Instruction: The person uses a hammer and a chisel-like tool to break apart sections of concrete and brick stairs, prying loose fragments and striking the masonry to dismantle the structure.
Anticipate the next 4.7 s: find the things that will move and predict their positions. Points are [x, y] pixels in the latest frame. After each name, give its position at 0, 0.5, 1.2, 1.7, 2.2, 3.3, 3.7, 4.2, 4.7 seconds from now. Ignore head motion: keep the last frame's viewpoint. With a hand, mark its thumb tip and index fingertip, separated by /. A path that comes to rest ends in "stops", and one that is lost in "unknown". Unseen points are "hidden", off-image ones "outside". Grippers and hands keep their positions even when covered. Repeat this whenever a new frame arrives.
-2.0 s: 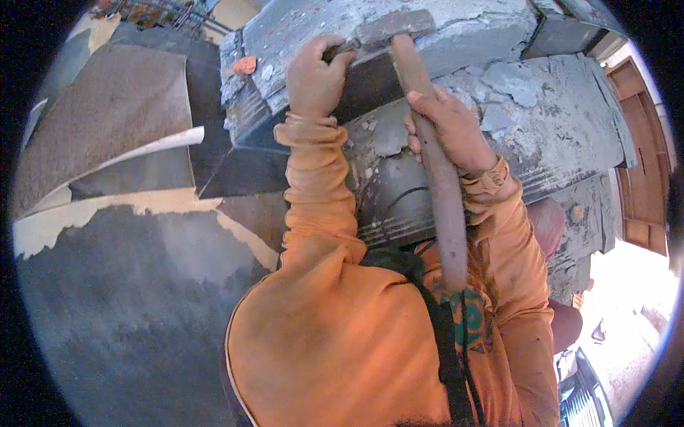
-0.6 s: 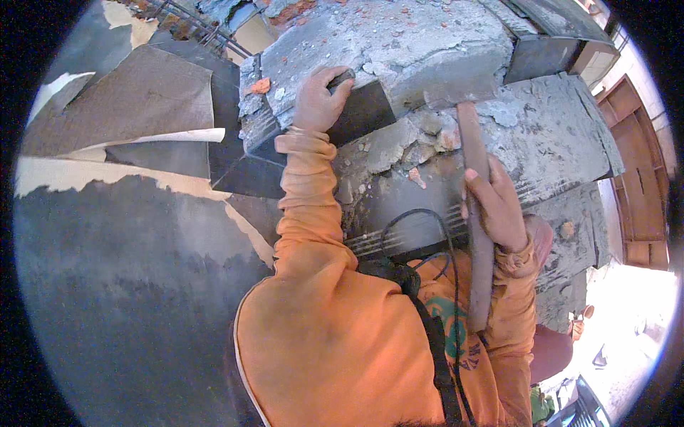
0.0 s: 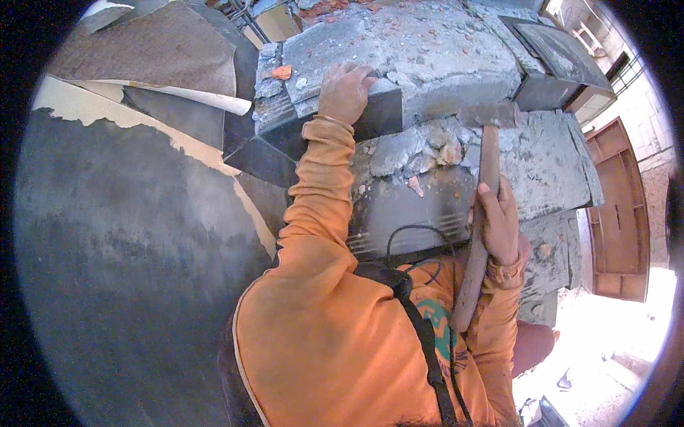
wooden-handled sledge hammer: [486, 197] [513, 209] [523, 258] [565, 281] [545, 238] [564, 261] [576, 309] [565, 364] [546, 384]
steel chisel: [361, 75] [363, 71] [386, 99] [381, 117] [501, 242] [567, 240] [588, 286] [581, 343] [565, 368]
rounded chunk of brick and mortar: [450, 153] [450, 153] [450, 153] [450, 153] [450, 153] [478, 204] [493, 231] [493, 231] hidden
oblong flat mortar fragment: [398, 153] [398, 153] [398, 153] [398, 153] [398, 153] [470, 196] [487, 215] [487, 215] hidden
thin blue-grey mortar slab: [493, 131] [493, 131] [493, 131] [493, 131] [493, 131] [493, 131] [490, 128] [540, 160] hidden
angular grey mortar fragment: [474, 156] [474, 156] [474, 156] [474, 156] [474, 156] [533, 183] [558, 228] [547, 243] hidden
left hand: [372, 77]/[367, 67] [374, 78]/[368, 70] [459, 121]/[436, 129] [440, 123]/[417, 134] [529, 245]/[510, 241] [469, 161]/[463, 139] [473, 131]/[461, 109] [524, 176]/[530, 159] [498, 262]/[518, 238]
right hand: [482, 186]/[476, 183] [511, 207]/[504, 207] [524, 259]/[520, 252] [554, 282]/[565, 261] [530, 236]/[547, 216] [566, 250]/[566, 245] [585, 299]/[582, 293] [571, 357]/[575, 350] [556, 378]/[555, 374]

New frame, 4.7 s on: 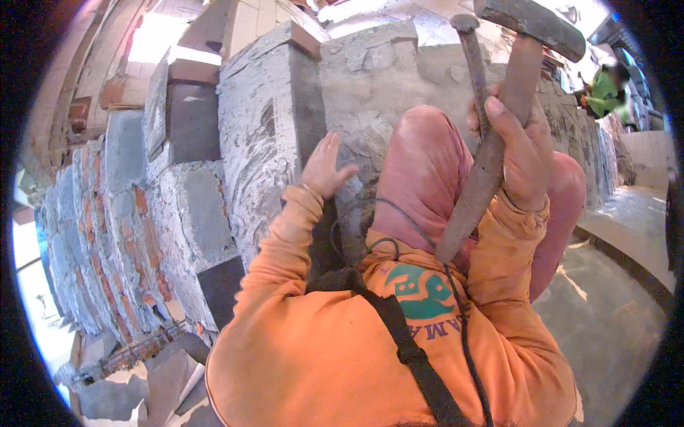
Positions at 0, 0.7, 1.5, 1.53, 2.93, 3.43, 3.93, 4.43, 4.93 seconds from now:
wooden-handled sledge hammer: [504, 117] [521, 121] [529, 138] [528, 132] [302, 51] [312, 80] [320, 120] [189, 141] [157, 233]
steel chisel: [476, 75] [497, 92] [507, 91] [503, 91] [265, 68] [290, 98] [305, 163] [206, 191] [196, 270]
left hand: [359, 163]/[337, 133] [379, 76]/[344, 70] [402, 98]/[387, 82] [398, 98]/[383, 84] [302, 240]/[275, 225] [311, 232]/[282, 220] [315, 223]/[282, 214] [281, 229]/[273, 242] [206, 270]/[224, 242]
right hand: [491, 99]/[488, 95] [504, 114]/[505, 110] [516, 118]/[515, 117] [514, 116]/[514, 115] [278, 65]/[284, 56] [290, 85]/[301, 85] [305, 140]/[314, 132] [187, 175]/[205, 151] [160, 257]/[172, 243]

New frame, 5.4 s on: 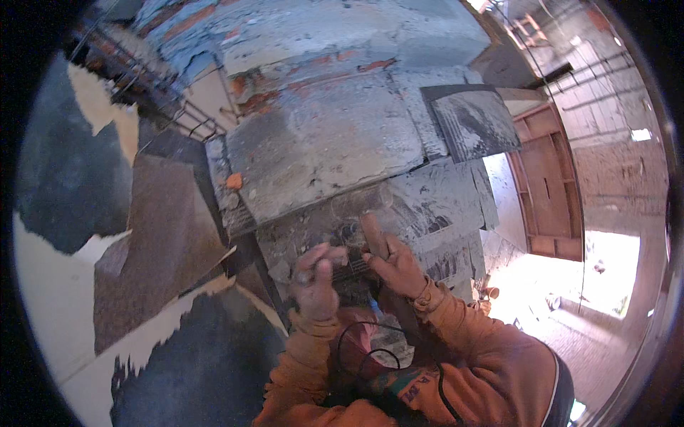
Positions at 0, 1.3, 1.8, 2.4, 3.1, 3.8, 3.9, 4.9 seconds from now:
wooden-handled sledge hammer: [378, 248] [353, 206] [366, 206] [363, 208] [342, 204] [336, 212] [339, 205] [334, 213]
steel chisel: [306, 276] [296, 212] [309, 200] [308, 187] [277, 154] [270, 154] [273, 154] [270, 162]
left hand: [325, 264]/[322, 248] [301, 211]/[301, 201] [312, 202]/[311, 194] [304, 183]/[303, 175] [281, 152]/[273, 146] [275, 156]/[267, 146] [276, 156]/[268, 146] [276, 159]/[270, 153]
right hand: [371, 256]/[374, 245] [349, 217]/[353, 205] [355, 200]/[356, 193] [354, 207]/[352, 193] [331, 184]/[331, 184] [330, 185]/[327, 193] [332, 181]/[328, 188] [324, 181]/[322, 186]

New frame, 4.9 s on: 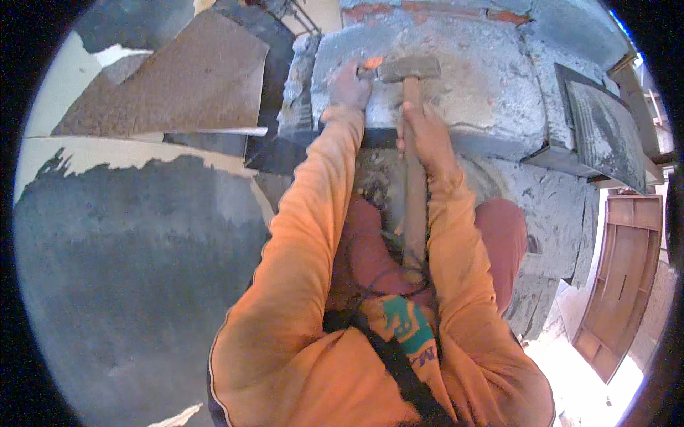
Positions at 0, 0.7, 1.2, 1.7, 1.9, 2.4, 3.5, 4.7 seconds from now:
wooden-handled sledge hammer: [414, 149] [457, 132] [454, 140] [438, 141] [451, 141] [425, 140] [425, 115] [398, 149]
steel chisel: [363, 73] [361, 69] [369, 81] [351, 68] [371, 84] [357, 55] stops
left hand: [371, 71]/[368, 64] [366, 79]/[358, 61] [366, 89]/[362, 69] [362, 75]/[368, 62] [373, 87]/[385, 77] [361, 60]/[367, 53] [363, 57]/[362, 49] [359, 62]/[358, 58]
right hand: [416, 101]/[412, 111] [465, 96]/[450, 105] [476, 106]/[464, 114] [455, 105]/[447, 112] [471, 108]/[461, 113] [431, 103]/[425, 113] [432, 71]/[420, 85] [398, 101]/[396, 111]

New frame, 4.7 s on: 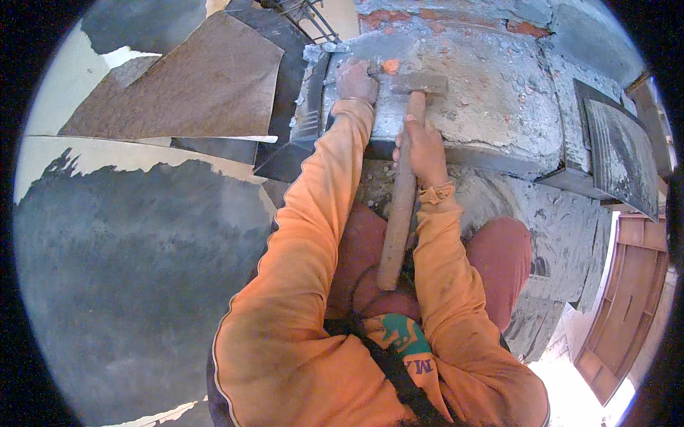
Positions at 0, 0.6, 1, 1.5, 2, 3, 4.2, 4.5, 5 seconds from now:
wooden-handled sledge hammer: [407, 165] [400, 162] [410, 175] [419, 174] [443, 155] [418, 161] [400, 123] [411, 105] [403, 125]
steel chisel: [370, 68] [365, 84] [358, 92] [366, 106] [381, 66] [381, 71] [378, 43] [376, 44] [362, 49]
left hand: [372, 75]/[371, 70] [367, 91]/[373, 85] [363, 95]/[370, 90] [370, 104]/[377, 100] [385, 71]/[389, 69] [378, 66]/[383, 63] [382, 46]/[377, 41] [380, 45]/[375, 41] [371, 48]/[365, 41]
right hand: [409, 117]/[407, 127] [402, 109]/[399, 122] [412, 118]/[408, 133] [426, 125]/[420, 136] [447, 111]/[438, 125] [417, 115]/[412, 127] [417, 70]/[421, 82] [421, 66]/[414, 79] [399, 69]/[398, 86]

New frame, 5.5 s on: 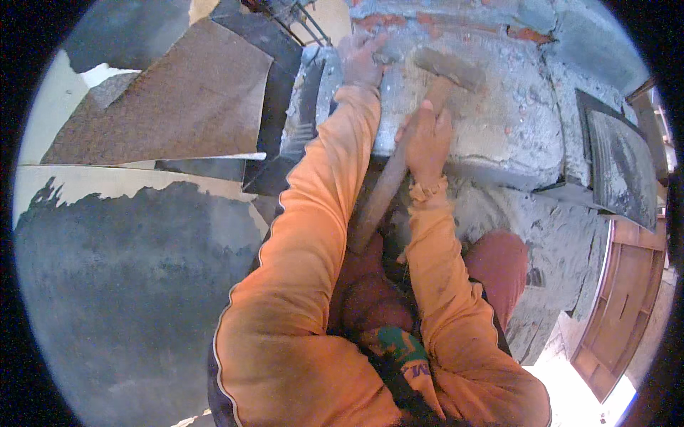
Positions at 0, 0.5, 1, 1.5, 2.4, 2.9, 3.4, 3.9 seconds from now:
wooden-handled sledge hammer: [411, 139] [397, 149] [393, 131] [398, 127] [400, 131] [408, 108] [390, 143] [407, 163]
steel chisel: [374, 58] [363, 53] [362, 50] [356, 48] [354, 52] [358, 46] [350, 54] hidden
left hand: [386, 61]/[383, 47] [369, 55]/[370, 52] [367, 52]/[362, 42] [360, 52]/[353, 41] [358, 54]/[349, 42] [363, 47]/[355, 35] [357, 50]/[344, 39] [377, 67]/[352, 43]
right hand: [425, 104]/[416, 115] [402, 105]/[397, 116] [394, 78]/[402, 78] [388, 76]/[396, 77] [396, 75]/[395, 90] [407, 67]/[402, 81] [391, 83]/[398, 96] [398, 112]/[405, 108]

